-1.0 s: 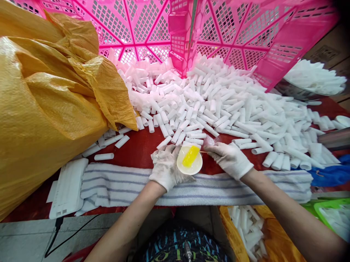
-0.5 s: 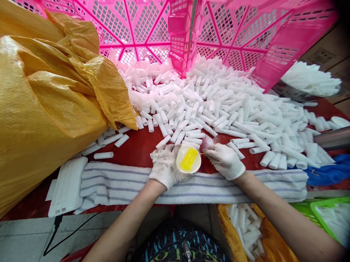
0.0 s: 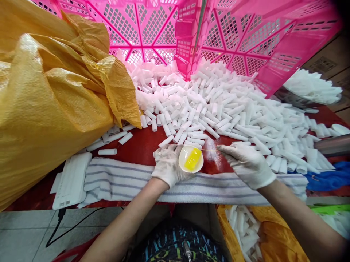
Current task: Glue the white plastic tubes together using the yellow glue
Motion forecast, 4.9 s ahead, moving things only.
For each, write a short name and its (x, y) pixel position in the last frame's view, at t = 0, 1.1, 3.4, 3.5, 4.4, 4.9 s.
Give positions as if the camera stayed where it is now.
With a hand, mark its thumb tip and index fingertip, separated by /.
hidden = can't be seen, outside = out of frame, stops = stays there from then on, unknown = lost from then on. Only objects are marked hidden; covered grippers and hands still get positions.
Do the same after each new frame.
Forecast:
thin stirring stick: (209, 150) (205, 152) (200, 145) stops
white plastic tube: hidden hidden hidden (227, 156) (203, 161) (213, 157)
white plastic tube: (126, 138) (126, 138) (140, 143) (144, 145) (163, 147) (178, 153)
left hand: (195, 172)/(184, 148) (191, 169)/(184, 148) (138, 147)/(138, 138) (146, 148)/(147, 139) (165, 151)/(165, 142) (188, 156)/(185, 150)
right hand: (223, 152)/(217, 151) (212, 151)/(208, 150) unknown

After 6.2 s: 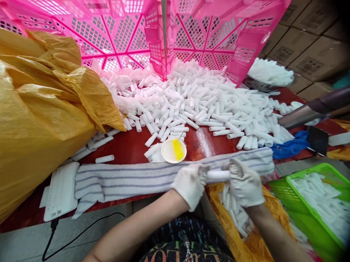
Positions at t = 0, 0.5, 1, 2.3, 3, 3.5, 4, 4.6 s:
white plastic tube: (104, 159) (107, 157) (147, 147) (154, 153) (180, 166) (178, 159) (157, 143) (156, 151)
white plastic tube: (221, 132) (221, 132) (216, 145) hidden (189, 156) (197, 156) (188, 150) (186, 150)
left hand: (202, 165)/(205, 167) (107, 156)/(108, 153) (149, 148)/(148, 144) (156, 154)/(157, 148) (185, 171)/(187, 160) (182, 164)/(181, 152) (162, 143)/(159, 137) (164, 151)/(156, 148)
right hand: (231, 165)/(226, 171) (237, 138)/(236, 137) (219, 140)/(216, 138) unknown

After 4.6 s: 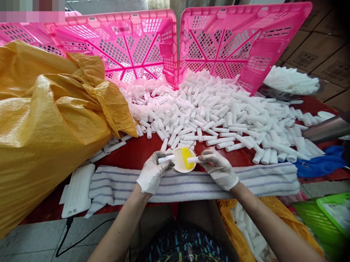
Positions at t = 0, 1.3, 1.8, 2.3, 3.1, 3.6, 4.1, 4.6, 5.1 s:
white plastic tube: (235, 147) (235, 147) (223, 140) (190, 154) (192, 160) (200, 163) (200, 164) (207, 187) hidden
white plastic tube: hidden hidden hidden hidden hidden (158, 142) (182, 163) (199, 186) hidden
left hand: (173, 160)/(165, 156) (167, 155)/(166, 150) (159, 153)/(159, 145) (162, 156)/(161, 154) (155, 147)/(161, 142) (160, 145)/(160, 137) (187, 164)/(184, 159) (202, 173)/(203, 190) (140, 158)/(132, 153)

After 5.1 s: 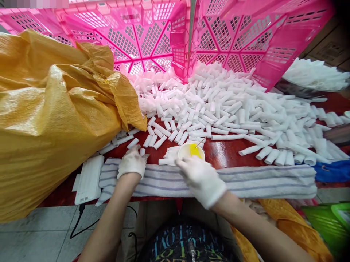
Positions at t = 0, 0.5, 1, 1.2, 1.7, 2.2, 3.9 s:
white plastic tube: (142, 153) (168, 165) (201, 172) (181, 154) (171, 155) (176, 155) hidden
white plastic tube: (167, 162) (199, 149) (214, 158) (206, 151) (200, 154) (204, 165) hidden
left hand: (147, 153)/(139, 147) (171, 158)/(171, 151) (201, 167)/(200, 157) (185, 157)/(182, 149) (172, 158)/(172, 151) (183, 157)/(179, 151) (152, 146)/(156, 140)

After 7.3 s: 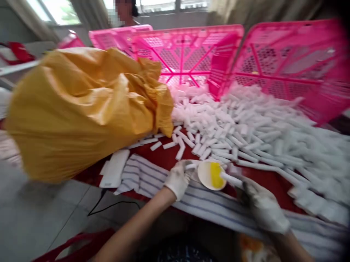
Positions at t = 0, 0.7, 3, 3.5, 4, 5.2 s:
white plastic tube: (191, 167) (195, 161) hidden hidden hidden hidden
white plastic tube: hidden hidden (180, 150) (195, 159) (195, 168) (221, 202)
white plastic tube: hidden hidden hidden (226, 168) hidden (236, 208)
left hand: (194, 168)/(194, 163) (196, 163)/(194, 158) (183, 152)/(181, 144) (202, 163)/(195, 155) (202, 172)/(194, 164) (226, 187)/(224, 206)

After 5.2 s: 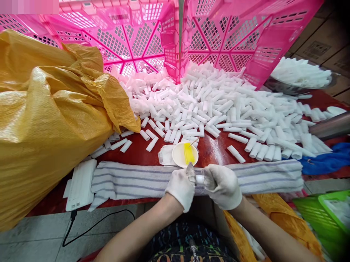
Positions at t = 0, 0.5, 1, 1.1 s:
white plastic tube: hidden (127, 144) (158, 145) (163, 148)
white plastic tube: (236, 154) (236, 154) (221, 157) (217, 158)
left hand: (192, 164)/(196, 181) (135, 146)/(130, 141) (160, 147)/(155, 142) (164, 148)/(159, 143)

